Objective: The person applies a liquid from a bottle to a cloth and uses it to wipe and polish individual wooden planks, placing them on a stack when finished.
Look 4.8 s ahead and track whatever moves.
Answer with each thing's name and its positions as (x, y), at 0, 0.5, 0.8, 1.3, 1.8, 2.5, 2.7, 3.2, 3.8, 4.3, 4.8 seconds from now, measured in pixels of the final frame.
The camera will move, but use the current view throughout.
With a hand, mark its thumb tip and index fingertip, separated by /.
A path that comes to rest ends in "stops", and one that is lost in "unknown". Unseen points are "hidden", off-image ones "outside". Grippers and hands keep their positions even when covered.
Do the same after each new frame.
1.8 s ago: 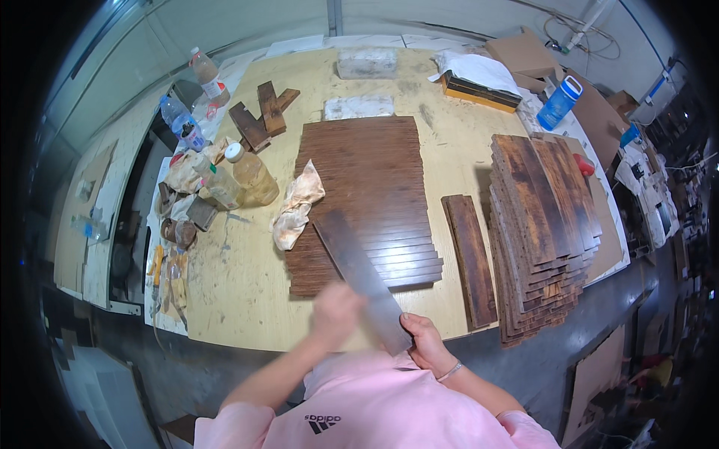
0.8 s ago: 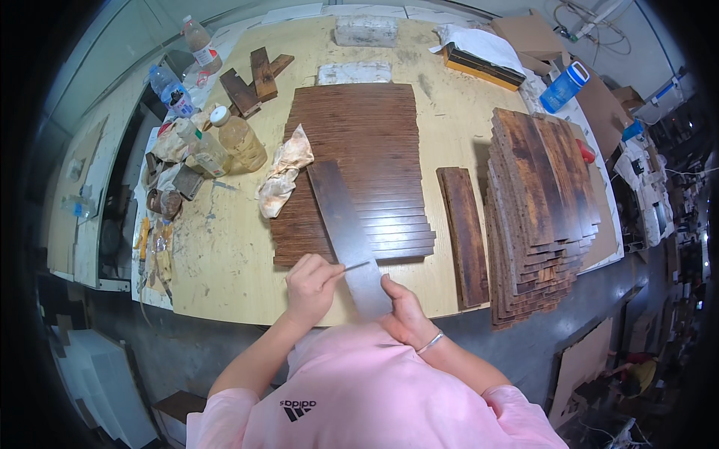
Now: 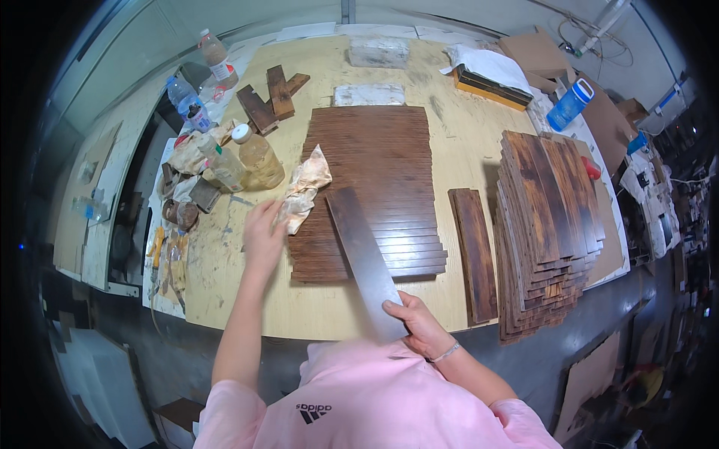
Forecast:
dark brown wooden plank: (365, 260) (382, 212) (399, 208) (388, 218) (347, 205) (362, 195) (353, 202) (348, 241) (351, 245) (357, 228) (387, 178)
stained white cloth: (304, 189) (399, 263) (293, 220) (288, 217) stops
thin metal blade: (291, 254) (248, 237) stops
yellow sanding sponge: (176, 273) (176, 273) (176, 273) (177, 251) (287, 228) (332, 262) (350, 281) (319, 247) (326, 275) (330, 261) (346, 260)
left hand: (281, 221)/(278, 204) (372, 275)/(384, 258) (279, 236)/(275, 221) (182, 281)/(173, 277) (294, 250)/(286, 226) (328, 283)/(326, 265) (334, 285)/(334, 267) (305, 258)/(303, 239) (320, 289)/(315, 274) (326, 282)/(324, 265) (336, 287)/(342, 267)
right hand: (386, 299)/(375, 297) (405, 265)/(393, 261) (405, 286)/(400, 268) (396, 285)/(391, 261) (370, 247)/(362, 227) (382, 236)/(373, 218) (379, 248)/(370, 231) (385, 285)/(378, 263) (388, 284)/(379, 266) (389, 270)/(379, 253) (400, 217)/(392, 202)

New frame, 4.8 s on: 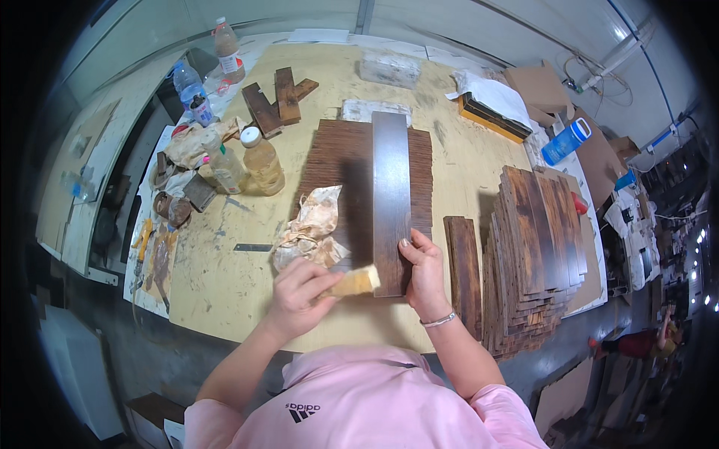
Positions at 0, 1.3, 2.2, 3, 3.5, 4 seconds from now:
dark brown wooden plank: (392, 203) (387, 218) (338, 255) (360, 253) (377, 281) (464, 266)
stained white cloth: (310, 230) (297, 221) (250, 194) (239, 242) stops
yellow sanding sponge: (352, 283) (177, 267) stops
left hand: (334, 305)/(344, 287) (280, 246)/(288, 218) (264, 208)/(250, 194) (282, 213)/(268, 192) (296, 221)/(303, 214) (293, 257)/(298, 258)
right hand: (401, 242)/(395, 227) (399, 257)/(394, 243) (384, 293)/(378, 282) (397, 306)/(400, 299) (394, 327)/(397, 302) (459, 307)/(477, 294)

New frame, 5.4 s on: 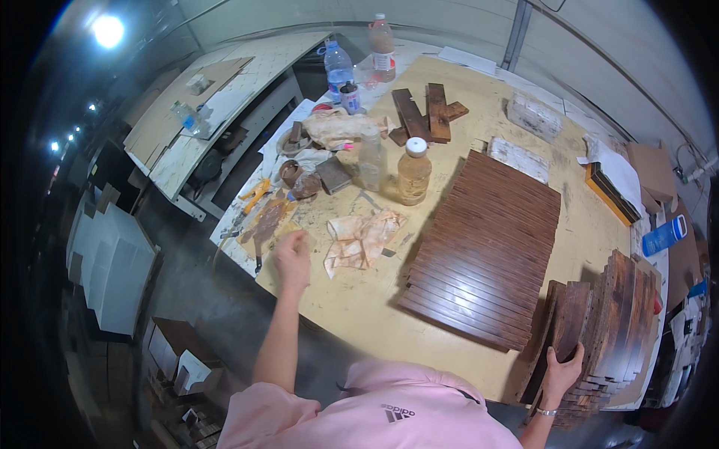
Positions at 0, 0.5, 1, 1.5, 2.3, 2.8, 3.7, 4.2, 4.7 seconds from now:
dark brown wooden plank: (567, 328) (461, 314) (474, 321) (484, 322) (494, 324) (556, 326) (552, 342) stops
brown wooden plank: hidden hidden hidden hidden hidden hidden (471, 334) (451, 335) (469, 320)
stained white cloth: (362, 239) (362, 239) (362, 239) (362, 239) (372, 229) (427, 264) (451, 323) (435, 309) (482, 310)
yellow sanding sponge: (291, 232) (352, 245) (418, 280) (272, 213) (278, 225) stops
left hand: (306, 242)/(303, 235) (345, 259)/(341, 234) (391, 285)/(404, 258) (271, 230)/(262, 222) (367, 246)/(372, 238) (393, 268)/(400, 262) (412, 308)/(421, 304) (415, 299)/(427, 280) (452, 314)/(463, 302)
right hand: (550, 350)/(576, 342) (462, 352)/(489, 320) (467, 355)/(494, 326) (478, 359)/(507, 332) (489, 351)/(517, 329) (536, 344)/(557, 337) (475, 349)/(481, 346) (467, 344)/(466, 344) (490, 335)/(483, 331)

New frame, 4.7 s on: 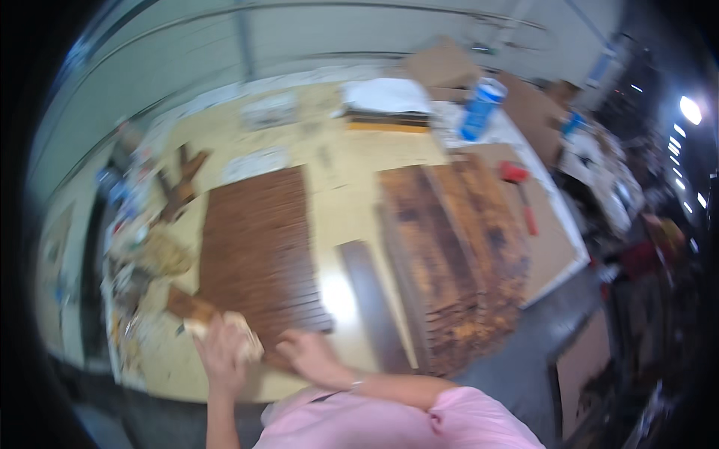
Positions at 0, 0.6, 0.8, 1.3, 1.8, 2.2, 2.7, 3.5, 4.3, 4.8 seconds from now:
brown wooden plank: (253, 340) (259, 284) (275, 258) (232, 336) (241, 344) (255, 326) (243, 323) (219, 342) (362, 296) (367, 311)
stained white cloth: (228, 333) (209, 272) (245, 363) (148, 274) (139, 279) (170, 306) (153, 334) (153, 334) (192, 325) (204, 322)
left hand: (231, 345)/(234, 330) (231, 293)/(227, 265) (257, 367)/(261, 346) (160, 273)/(150, 255) (150, 284)/(145, 270) (196, 310)/(187, 291) (223, 324)/(229, 325) (194, 335)/(195, 331) (202, 328)/(202, 319) (194, 339)/(194, 325)
right hand: (281, 342)/(281, 340) (269, 296)/(255, 310) (299, 261)/(270, 284) (265, 329)/(254, 352) (277, 337)/(265, 360) (294, 327)/(272, 349) (292, 329)/(268, 346) (255, 350)/(253, 353) (375, 337)/(392, 318) (283, 357)/(280, 345)

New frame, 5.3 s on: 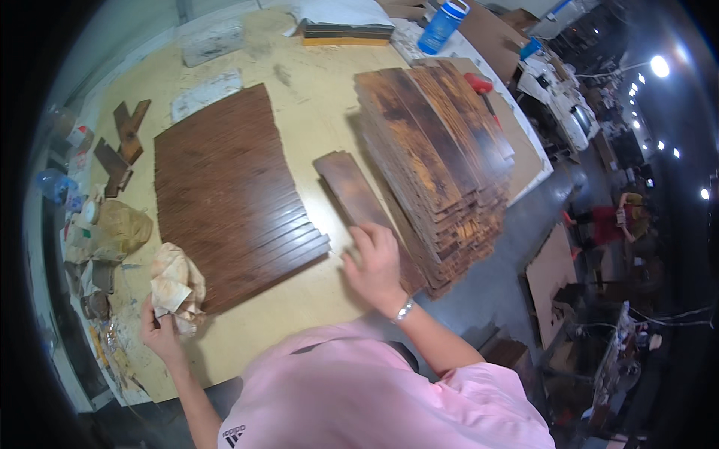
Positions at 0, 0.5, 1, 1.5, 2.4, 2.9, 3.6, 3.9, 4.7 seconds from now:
brown wooden plank: (270, 283) (267, 279) (269, 284) (270, 286) (211, 215) (202, 243) (195, 195) (202, 216) (215, 191)
stained white cloth: (176, 286) (173, 289) (195, 305) (202, 310) (183, 250) (188, 272) (126, 332) stops
yellow sanding sponge: (118, 354) (118, 354) (118, 354) (118, 354) (118, 354) (118, 354) (118, 354) (118, 354) (140, 314)
left hand: (165, 314)/(159, 295) (164, 311)/(158, 298) (189, 319)/(183, 314) (195, 324)/(190, 319) (238, 278)/(245, 258) (190, 247)/(188, 220) (213, 294)/(217, 277) (223, 314)/(230, 303) (155, 327)/(136, 316)
right hand: (349, 252)/(352, 234) (301, 289)/(293, 273) (293, 285)/(289, 276) (296, 287)/(283, 272) (254, 242)/(247, 246) (243, 264)/(235, 264) (209, 220)/(202, 208) (213, 242)/(206, 240) (228, 189)/(212, 183)

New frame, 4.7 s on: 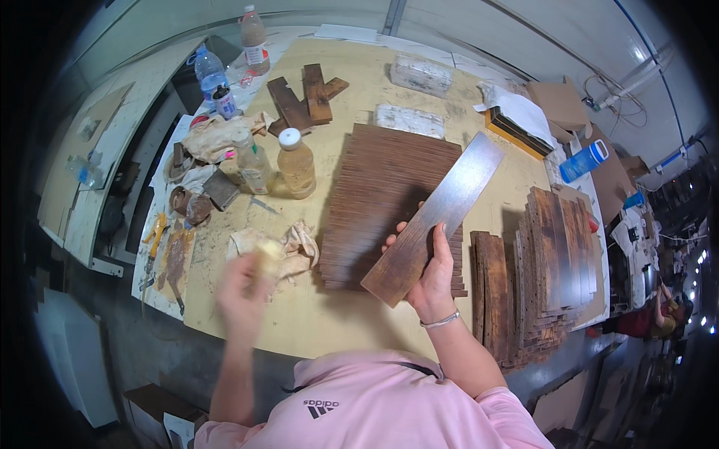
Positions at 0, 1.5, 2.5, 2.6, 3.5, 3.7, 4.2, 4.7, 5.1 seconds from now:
brown wooden plank: (436, 218) (421, 231) (387, 285) (388, 286) (407, 285) (398, 292) (416, 258) (406, 240) (437, 234)
stained white cloth: (281, 251) (281, 251) (281, 251) (281, 251) (281, 251) (281, 251) (281, 251) (338, 220) (397, 302)
yellow sanding sponge: (266, 259) (351, 279) (322, 226) (307, 222) (371, 218) (267, 200) (173, 249) (181, 263) (181, 263)
left hand: (268, 279)/(256, 257) (345, 293)/(344, 268) (317, 235)/(311, 214) (309, 232)/(302, 211) (350, 228)/(348, 207) (268, 209)/(260, 194) (190, 257)/(177, 244) (311, 224)/(325, 197) (380, 323)/(394, 309)
right hand: (444, 222)/(421, 206) (442, 243)/(407, 248) (416, 309)/(404, 309) (417, 309)/(407, 305) (400, 299)/(381, 309) (406, 307)/(386, 323) (428, 266)/(422, 266) (415, 251)/(415, 252) (452, 243)/(443, 241)

